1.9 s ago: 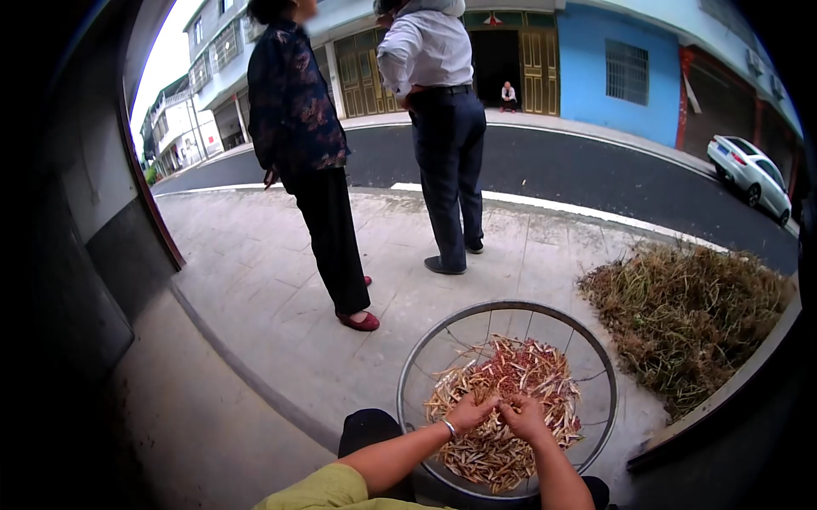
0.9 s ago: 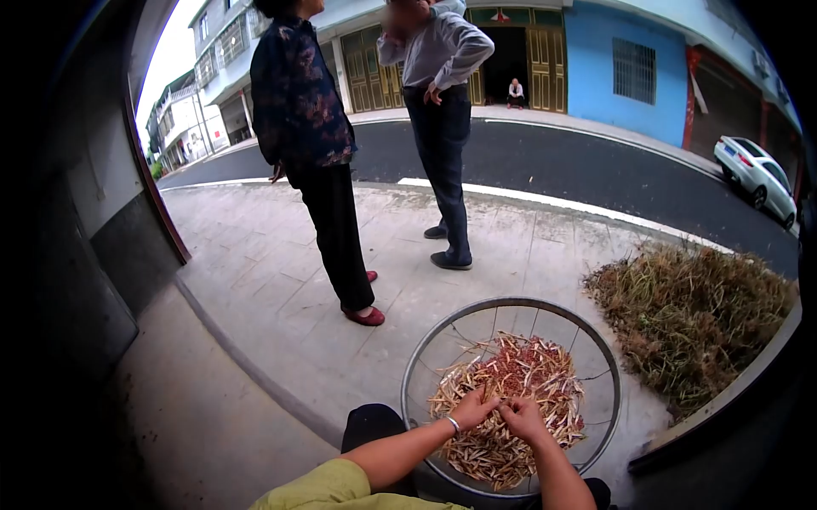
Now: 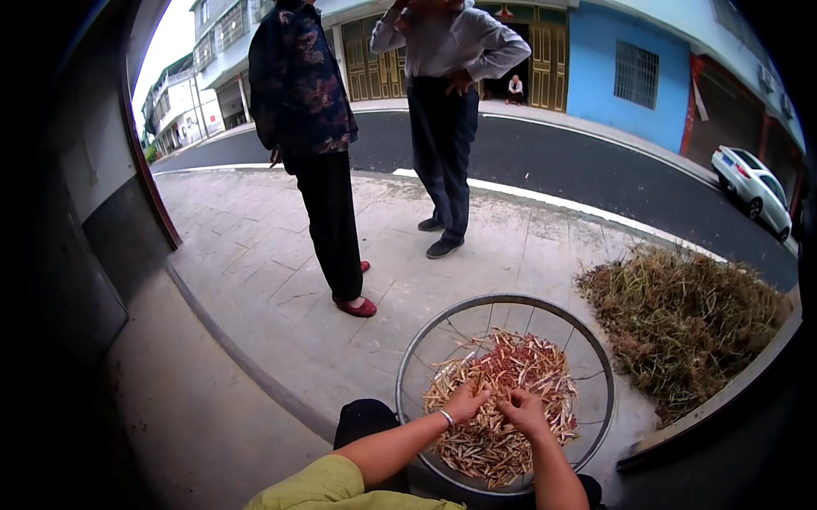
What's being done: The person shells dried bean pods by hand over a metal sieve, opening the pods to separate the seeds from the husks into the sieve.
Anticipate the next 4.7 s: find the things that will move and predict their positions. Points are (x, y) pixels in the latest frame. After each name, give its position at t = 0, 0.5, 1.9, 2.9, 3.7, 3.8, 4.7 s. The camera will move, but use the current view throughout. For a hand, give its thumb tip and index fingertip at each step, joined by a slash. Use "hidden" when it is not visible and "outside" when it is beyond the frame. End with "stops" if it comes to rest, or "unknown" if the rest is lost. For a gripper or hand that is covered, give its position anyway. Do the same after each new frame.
bunch of dried bean pods: (479, 386) (484, 395) (492, 398) (485, 389) (488, 390) (489, 391) (494, 394)
left hand: (489, 392)/(489, 393) (494, 402)/(492, 402) (500, 407)/(502, 404) (497, 395)/(491, 398) (498, 398)/(492, 404) (498, 391)/(492, 397) (498, 399)/(493, 396)

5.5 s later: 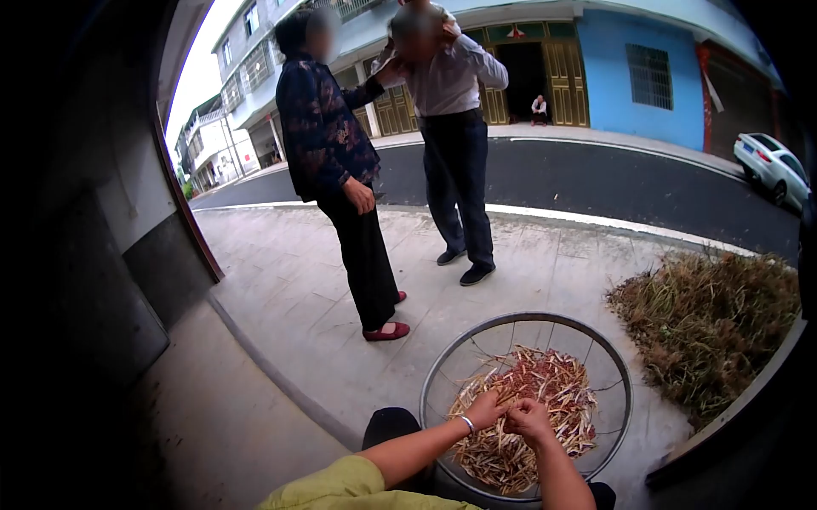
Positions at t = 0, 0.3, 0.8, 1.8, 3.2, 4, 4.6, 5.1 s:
bunch of dried bean pods: (503, 400) (498, 400) (501, 400) (486, 392) (488, 397) (491, 397) (494, 397) (486, 398)
left hand: (511, 404)/(503, 400) (510, 404)/(501, 402) (510, 407)/(502, 404) (499, 389)/(497, 401) (506, 401)/(504, 404) stops

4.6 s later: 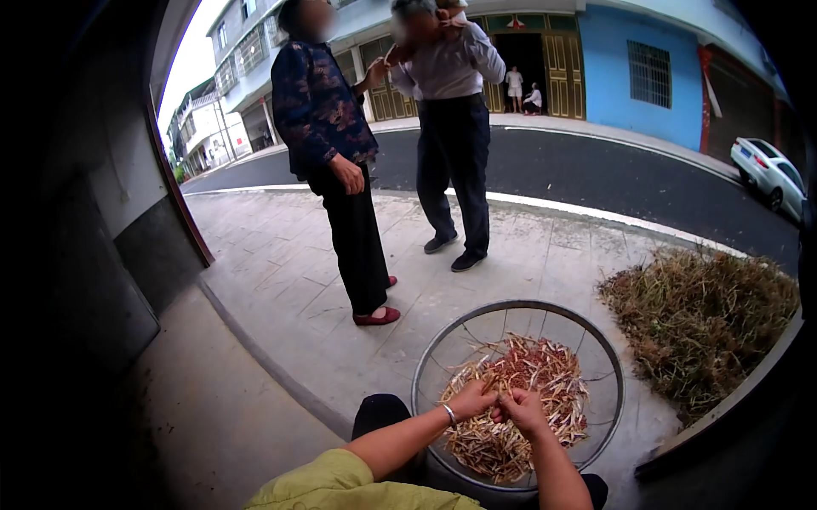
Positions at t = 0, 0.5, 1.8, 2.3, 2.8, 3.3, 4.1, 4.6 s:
bunch of dried bean pods: (488, 385) (479, 385) (479, 396) (467, 384) (471, 390) (475, 387) (475, 395) (479, 398)
left hand: (500, 392)/(496, 400) (495, 389)/(493, 395) (491, 403)/(481, 406) (484, 389)/(482, 393) (488, 392)/(487, 401) (486, 392)/(488, 403) (483, 399)/(480, 405) (483, 406)/(481, 402)

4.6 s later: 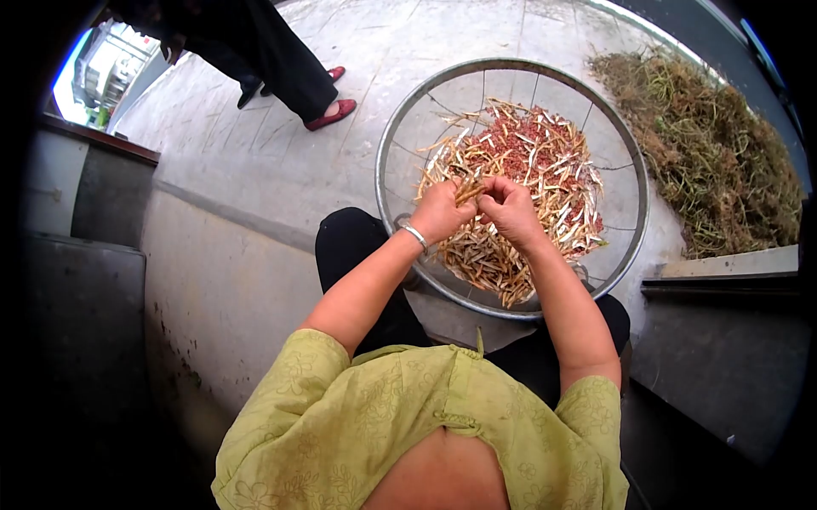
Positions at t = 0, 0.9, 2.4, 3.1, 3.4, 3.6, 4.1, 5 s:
bunch of dried bean pods: (466, 193) (473, 197) (437, 199) (447, 200) (456, 199) (454, 196) (450, 198) (433, 142)
left hand: (473, 204)/(470, 197) (476, 211)/(476, 208) (458, 205)/(455, 215) (463, 215)/(462, 218) (471, 212)/(457, 207) (469, 209)/(453, 204) (459, 207)/(451, 207) (450, 138)/(452, 156)
right hand: (478, 196)/(477, 195) (485, 196)/(485, 184) (461, 214)/(468, 223) (466, 208)/(467, 222) (465, 217)/(468, 224) (467, 210)/(472, 219) (464, 208)/(467, 216) (525, 191)/(527, 174)

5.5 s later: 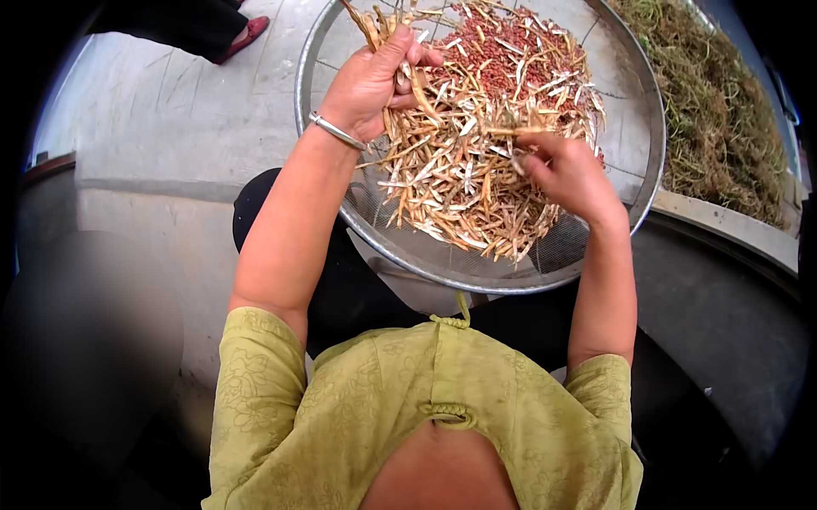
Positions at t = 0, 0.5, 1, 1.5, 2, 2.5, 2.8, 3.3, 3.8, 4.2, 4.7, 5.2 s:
bunch of dried bean pods: (383, 45) (350, 32) (405, 46) (457, 83) (467, 87) (464, 83) (450, 94) (433, 79) (390, 48) (301, 23) (323, 24) (447, 90)
dried bean pod: (513, 131) (414, 150) (475, 149) (491, 130) (495, 128) (497, 152) (488, 156) (469, 154) hidden hidden hidden hidden
dried bean pod: hidden hidden hidden hidden hidden hidden hidden hidden hidden hidden (512, 139) (504, 117)
left hand: (403, 24)/(414, 59) (375, 5)/(376, 47) (449, 65)/(455, 68) (492, 107)/(485, 110) (496, 105)/(491, 125) (489, 101)/(484, 122) (491, 114)/(492, 118) (463, 87)/(459, 104) (429, 53)/(437, 76) (330, 17)/(341, 31) (355, 20)/(364, 38) (464, 107)/(459, 93)
right hand: (531, 158)/(524, 145) (421, 160)/(442, 156) (474, 134)/(482, 146) (487, 134)/(493, 146) (498, 119)/(500, 128) (491, 126)/(500, 124) (477, 127)/(474, 138) (469, 154)/(482, 161) (444, 169)/(446, 158) (385, 165)/(368, 129) (493, 125)/(487, 120) (476, 110)/(472, 106)

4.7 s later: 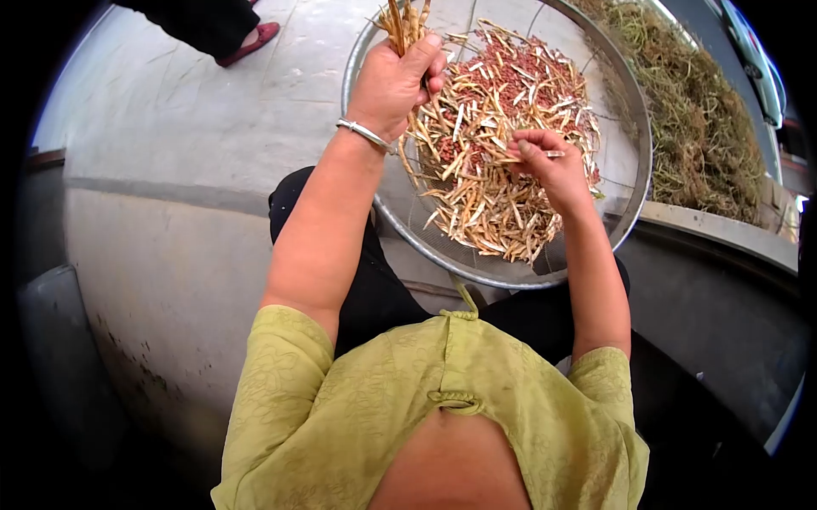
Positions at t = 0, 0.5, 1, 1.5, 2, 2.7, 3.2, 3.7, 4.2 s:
bunch of dried bean pods: (406, 36) (490, 110) (497, 105) (482, 73) (484, 66) (498, 91) (500, 101) (412, 40) (355, 27)
dried bean pod: (536, 154) (535, 136) (535, 114) (505, 139) (519, 137) (516, 143) (526, 135) hidden hidden
left hand: (438, 39)/(439, 56) (507, 126)/(498, 113) (514, 133)/(510, 131) (502, 82)/(506, 101) (504, 72)/(506, 86) (516, 97)/(519, 113) (524, 114)/(523, 127) (447, 36)/(447, 53) (376, 11)/(382, 46)
right hand: (522, 142)/(515, 137) (513, 129)/(508, 125) (521, 107)/(516, 98) (532, 138)/(515, 141) (531, 150)/(528, 156) (522, 148)/(516, 157) (529, 140)/(521, 147) (507, 149)/(503, 148) (418, 126)/(431, 125)

